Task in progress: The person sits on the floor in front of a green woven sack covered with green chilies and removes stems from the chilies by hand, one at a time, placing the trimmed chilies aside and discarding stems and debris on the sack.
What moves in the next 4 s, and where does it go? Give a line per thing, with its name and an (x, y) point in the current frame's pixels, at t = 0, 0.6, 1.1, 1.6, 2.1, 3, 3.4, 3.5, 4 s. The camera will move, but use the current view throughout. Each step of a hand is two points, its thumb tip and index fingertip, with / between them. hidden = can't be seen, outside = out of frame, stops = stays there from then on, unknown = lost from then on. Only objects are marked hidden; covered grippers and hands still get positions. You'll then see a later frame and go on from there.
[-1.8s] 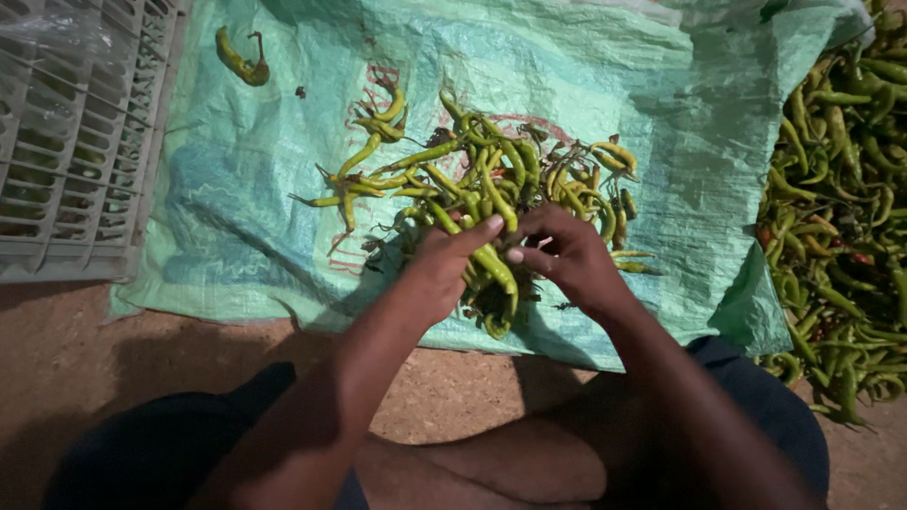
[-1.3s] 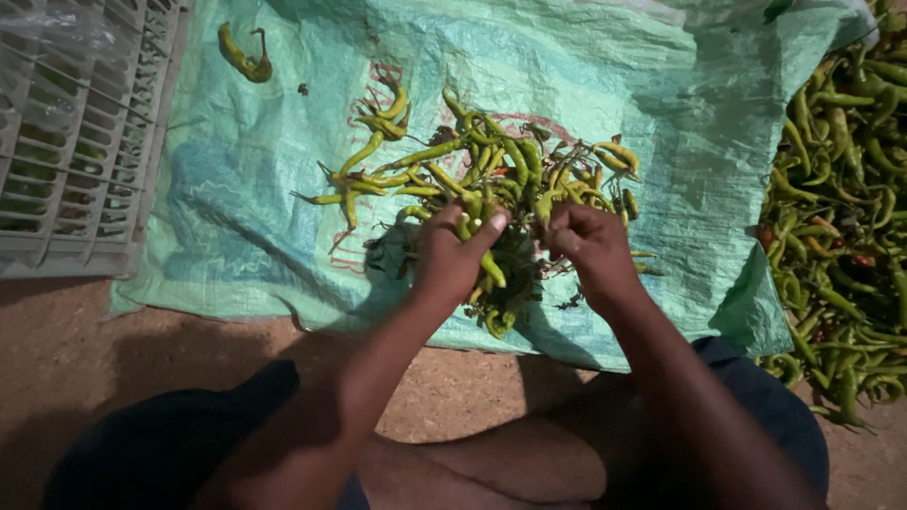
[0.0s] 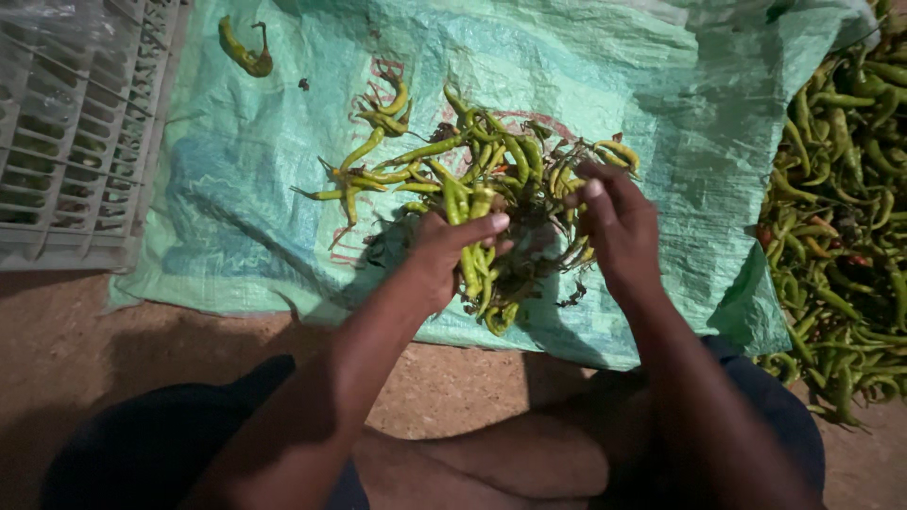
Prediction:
bunch of green chilies: (471, 244) (470, 240) (485, 238) (489, 254) (490, 245) (499, 252) (503, 260) (499, 252) (486, 252)
left hand: (497, 222)/(495, 212) (487, 209)/(498, 194) (515, 242)/(516, 216) (519, 243)/(510, 224) (520, 252)/(501, 234) (520, 244)/(513, 236) (531, 249)/(527, 241) (520, 241)/(515, 229) (490, 220)/(506, 213)
right hand: (591, 189)/(581, 182) (584, 221)/(587, 196) (559, 219)/(560, 223) (544, 230)/(538, 216) (535, 234)/(543, 232) (536, 238)/(535, 230) (559, 222)/(562, 224) (563, 212)/(579, 213) (542, 242)/(539, 184)

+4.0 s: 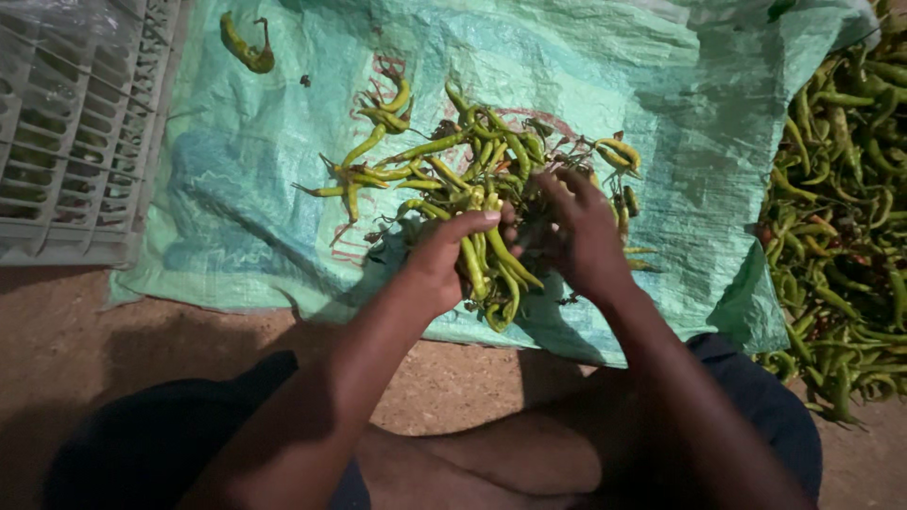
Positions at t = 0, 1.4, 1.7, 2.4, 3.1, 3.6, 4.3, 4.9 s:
bunch of green chilies: (486, 249) (487, 252) (488, 250) (483, 249) (475, 242) (464, 237) (465, 236) (481, 250)
curved green chili: (536, 150) (536, 150) (536, 150) (536, 150) (536, 150) (536, 150) (536, 150) (538, 181)
long green chili: (520, 154) (505, 262) (508, 263) (497, 262) hidden hidden hidden hidden
left hand: (491, 218)/(506, 211) (494, 224)/(515, 212) (499, 230)/(513, 212) (484, 221)/(498, 209) (472, 206)/(489, 201) (453, 200)/(473, 190) (456, 194)/(477, 193) (487, 220)/(494, 215)
right hand: (542, 240)/(540, 182) (549, 216)/(544, 211) (536, 230)/(530, 235) (555, 216)/(564, 209) (535, 255)/(536, 244) (522, 266)/(521, 263) (569, 203)/(574, 219) (529, 249)/(527, 226)

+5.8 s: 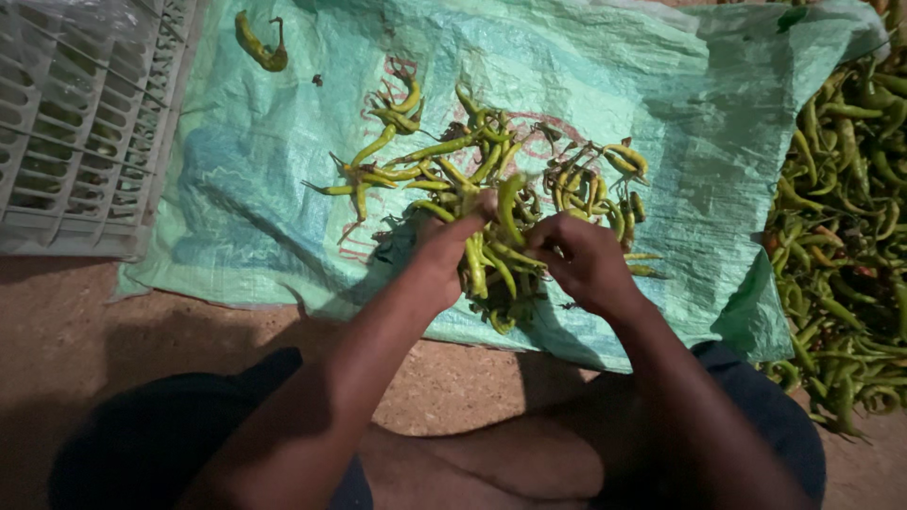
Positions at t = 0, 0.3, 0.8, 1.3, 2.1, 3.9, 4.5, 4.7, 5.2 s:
bunch of green chilies: (488, 255) (490, 257) (500, 267) (500, 262) (482, 225) hidden hidden hidden hidden
handful of green chilies: hidden hidden (457, 151) (457, 151) (457, 151) (457, 151) (467, 153) (474, 146) (509, 153)
curved green chili: (507, 207) (507, 212) (522, 248) hidden hidden hidden hidden hidden hidden
left hand: (488, 208)/(492, 203) (500, 214)/(503, 211) (527, 250)/(527, 232) (521, 239)/(513, 222) (495, 199)/(476, 183) outside (459, 149)/(453, 136) (483, 119)/(456, 101) (528, 158)/(512, 143)
right hand: (534, 254)/(539, 244) (526, 265)/(533, 255) (547, 233)/(543, 221) (556, 215)/(572, 213) (532, 244)/(527, 231) (539, 226)/(542, 228) stops

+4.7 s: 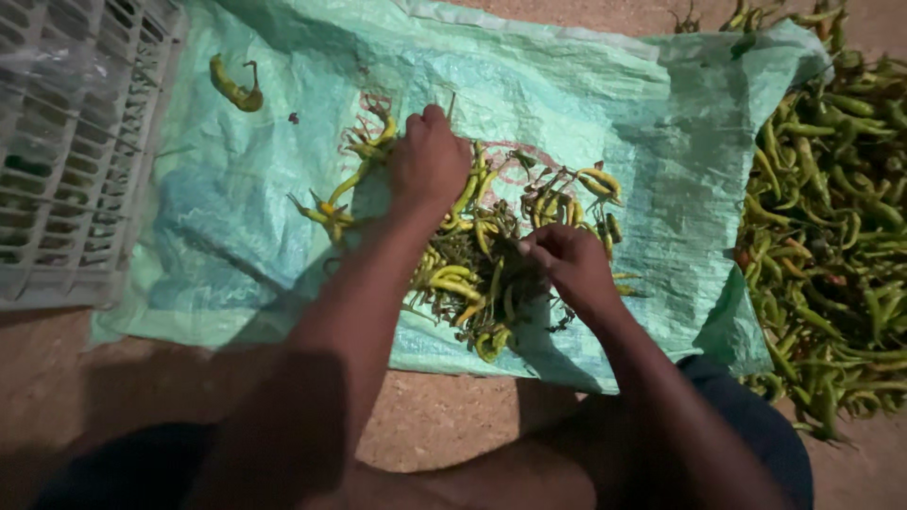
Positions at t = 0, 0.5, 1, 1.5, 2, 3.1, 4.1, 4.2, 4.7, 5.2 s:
handful of green chilies: (453, 173) (488, 177) (461, 242) (493, 308) (474, 269) (503, 295) (488, 297) (487, 305) (502, 306) (497, 289)
small yellow-green chili: hidden hidden hidden hidden hidden hidden (537, 247) (538, 260) (563, 239) (540, 249)
left hand: (461, 146)/(434, 130) (508, 181)/(491, 167) (473, 230)/(467, 224) (510, 270)/(517, 271) (478, 234)/(484, 230) (514, 264)/(519, 274) (488, 230)/(500, 252) (487, 230)/(502, 250) (522, 281)/(521, 283) (509, 272)/(507, 259)
right hand: (525, 250)/(529, 252) (525, 250)/(527, 252) (526, 238)/(516, 236) (530, 242)/(520, 241) (552, 239)/(555, 237) (533, 240)/(542, 248) (524, 269)/(521, 264) (510, 283)/(511, 276) (542, 262)/(538, 260) (521, 255)/(522, 261)

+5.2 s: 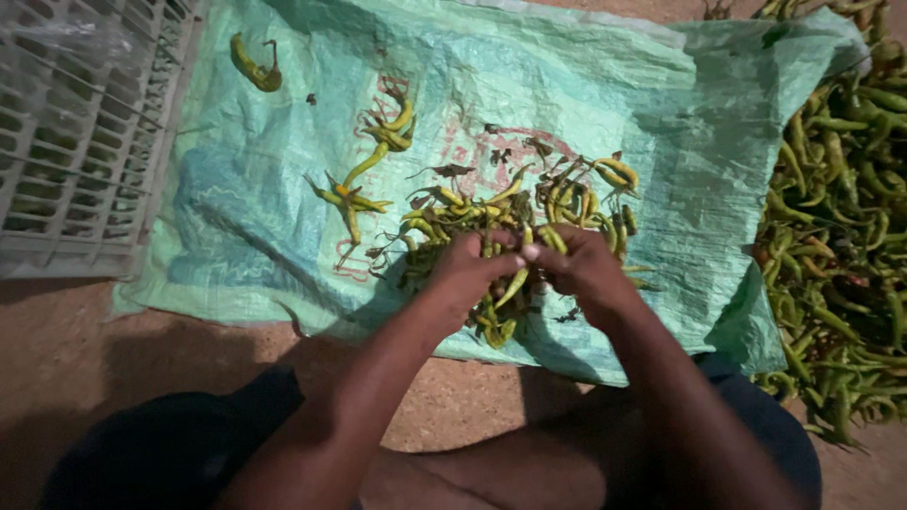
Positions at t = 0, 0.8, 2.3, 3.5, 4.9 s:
small yellow-green chili: (553, 239) (564, 243) (535, 274) (532, 266) (564, 241)
left hand: (521, 262)/(519, 248) (510, 235)/(508, 237) (518, 247)/(513, 252) (510, 267)/(529, 239) (536, 280)/(525, 273)
right hand: (534, 245)/(534, 251) (524, 261)/(531, 245) (539, 263)/(544, 255) (522, 280)/(516, 251) (531, 253)/(531, 246)

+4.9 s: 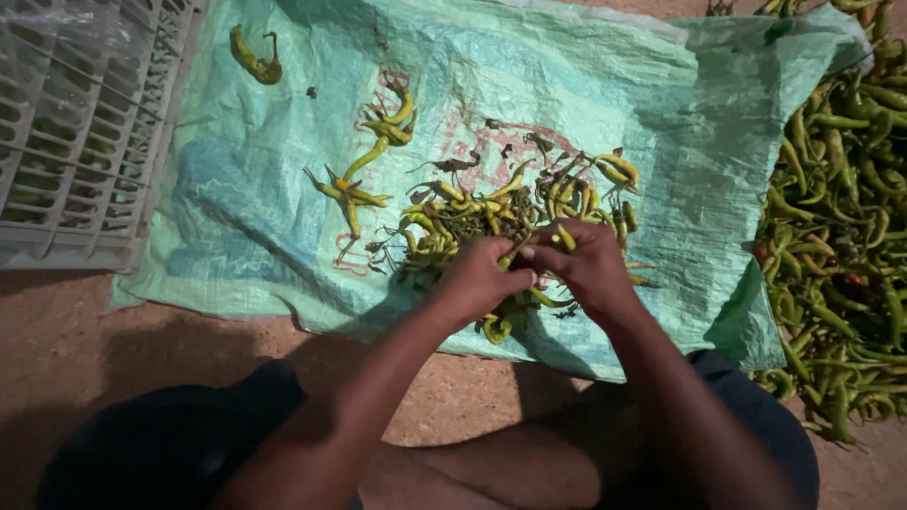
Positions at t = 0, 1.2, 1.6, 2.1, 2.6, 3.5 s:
handful of green chilies: (516, 275) (519, 275) (483, 239) (487, 228) (498, 232) (476, 217)
small yellow-green chili: (564, 238) (558, 248) (565, 234) (556, 240) (559, 241) (593, 221)
left hand: (536, 277)/(525, 270) (529, 282)/(524, 282) (487, 223)/(496, 211) (486, 211)/(502, 219) (522, 235)/(515, 227) (478, 210)/(479, 196)
right hand: (531, 250)/(530, 243) (549, 241)/(552, 235) (532, 243)/(537, 247) (523, 253)/(524, 252) (532, 248)/(531, 247) (561, 215)/(562, 224)

